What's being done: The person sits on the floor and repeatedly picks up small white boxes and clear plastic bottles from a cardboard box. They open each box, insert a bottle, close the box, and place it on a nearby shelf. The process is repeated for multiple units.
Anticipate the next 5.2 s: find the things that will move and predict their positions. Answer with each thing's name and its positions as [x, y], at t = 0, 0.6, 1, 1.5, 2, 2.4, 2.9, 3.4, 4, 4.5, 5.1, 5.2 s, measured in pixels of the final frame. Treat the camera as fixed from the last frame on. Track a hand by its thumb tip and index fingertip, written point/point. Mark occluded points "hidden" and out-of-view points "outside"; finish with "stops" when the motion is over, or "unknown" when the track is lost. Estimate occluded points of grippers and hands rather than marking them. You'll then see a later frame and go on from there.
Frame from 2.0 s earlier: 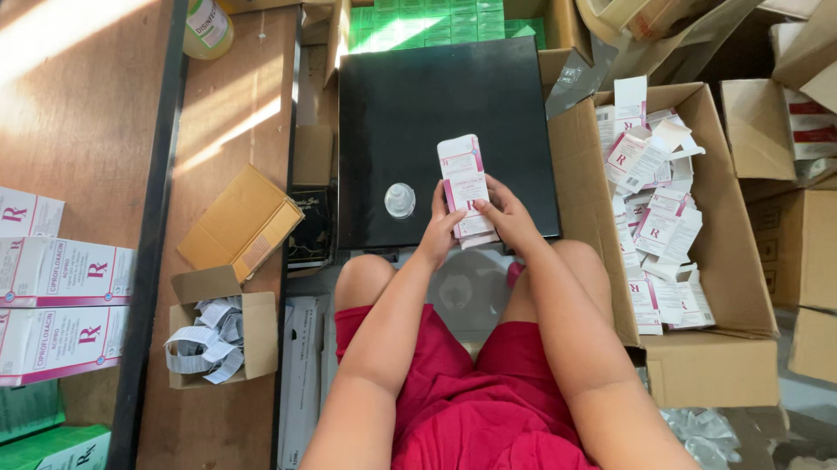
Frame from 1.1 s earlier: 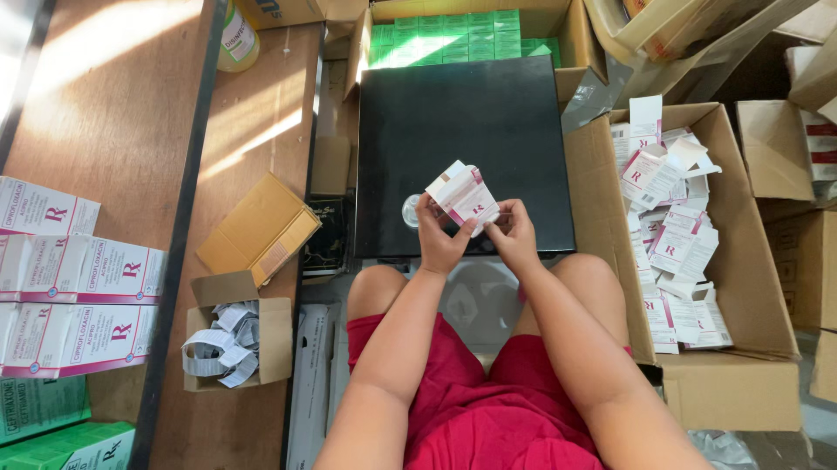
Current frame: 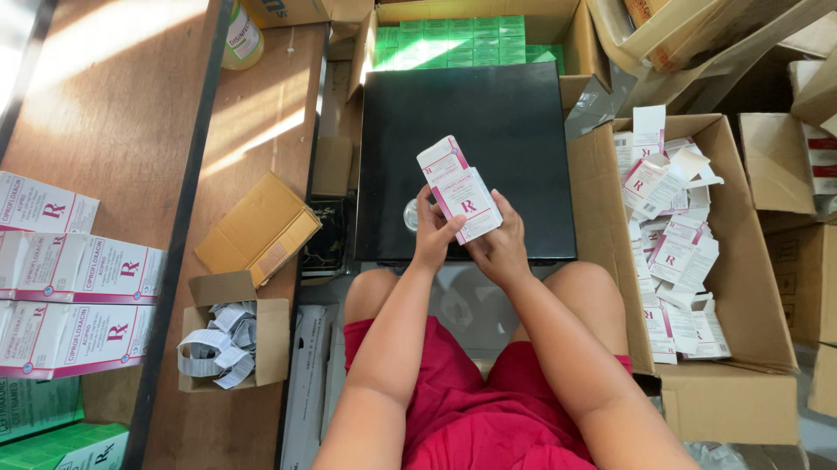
white and pink medicine carton: [463, 198] [455, 194] [457, 202] [454, 199] [458, 206] [460, 203] [464, 206] [461, 206] [497, 219] [476, 207] stops
white paper label strip: hidden hidden hidden hidden [542, 193] [529, 208] [525, 212] [523, 212] [537, 208] [571, 223] [476, 229] [470, 232]
left hand: [462, 217]/[439, 182] [471, 220]/[451, 181] [477, 234]/[452, 191] [472, 228]/[444, 189] [474, 231]/[463, 201] [473, 228]/[452, 192] [475, 232]/[457, 196] [470, 228]/[452, 195] [496, 241]/[486, 216] [489, 232]/[450, 181] [479, 238]/[436, 195] [474, 226]/[439, 190]
right hand: [466, 239]/[466, 214] [486, 227]/[493, 203] [480, 234]/[477, 212] [500, 225]/[494, 214] [524, 218]/[530, 200] [505, 214]/[498, 210] [502, 229]/[498, 214] [497, 226]/[501, 215] [515, 207]/[506, 209] [535, 206]/[531, 200] [479, 244]/[469, 225] [477, 245]/[460, 220]

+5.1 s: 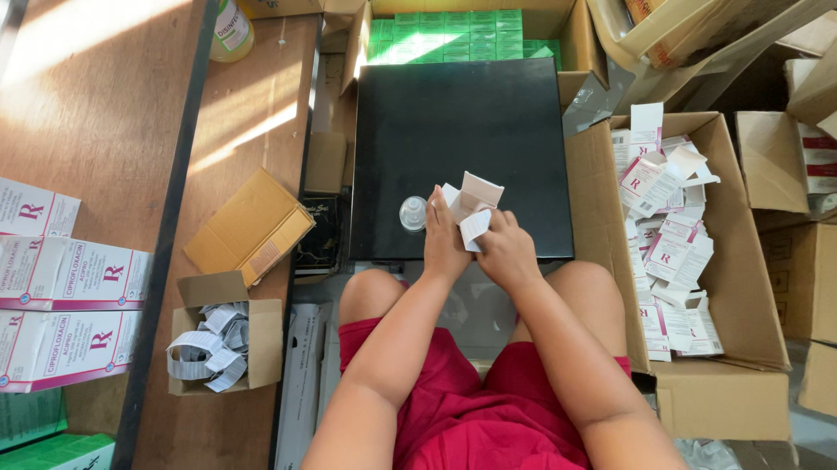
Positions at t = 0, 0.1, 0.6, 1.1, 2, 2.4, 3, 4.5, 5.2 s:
white and pink medicine carton: [471, 204] [474, 207] [478, 202] [484, 198] [489, 199] [489, 199] [489, 199] [489, 199] [475, 197]
clear plastic bottle: [413, 213] [413, 213] [413, 213] [413, 213] [407, 203] [426, 227] [484, 280] [511, 263] [475, 188]
white paper label strip: [475, 228] [469, 231] [496, 225] [525, 215] [479, 228] [476, 256] [457, 248] [499, 264] hidden
left hand: [477, 237]/[434, 194] [472, 225]/[438, 189] [481, 229]/[439, 190] [479, 231]/[460, 189] [427, 207]/[407, 195] [412, 238]/[425, 205] [465, 271]/[474, 253] [479, 279]/[488, 245] [483, 231]/[459, 188]
right hand: [477, 244]/[468, 224] [475, 244]/[459, 220] [483, 222]/[484, 209] [499, 209]/[501, 189] [481, 251]/[470, 239] [488, 258]/[494, 247] [500, 260]/[496, 248] [503, 266]/[517, 252] [482, 201]/[489, 168]

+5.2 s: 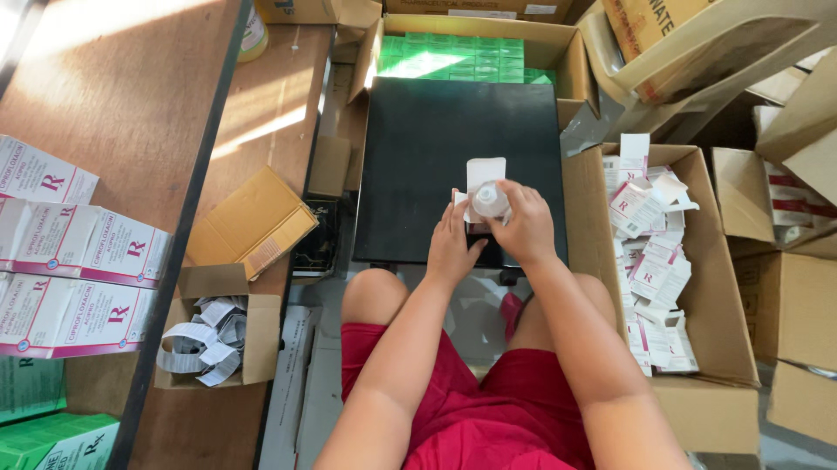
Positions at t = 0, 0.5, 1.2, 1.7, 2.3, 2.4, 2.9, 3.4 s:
left hand: [484, 242]/[465, 200] [485, 246]/[459, 202] [483, 250]/[460, 203] [484, 253]/[471, 206] [480, 263]/[481, 216] [483, 263]/[477, 211] [482, 259]/[461, 203] [480, 258]/[474, 207]
right hand: [488, 214]/[498, 183] [479, 227]/[491, 193] [473, 229]/[501, 198] [472, 236]/[496, 206] [491, 217]/[510, 192] [493, 216]/[528, 182] [486, 228]/[495, 211] [491, 228]/[489, 216]

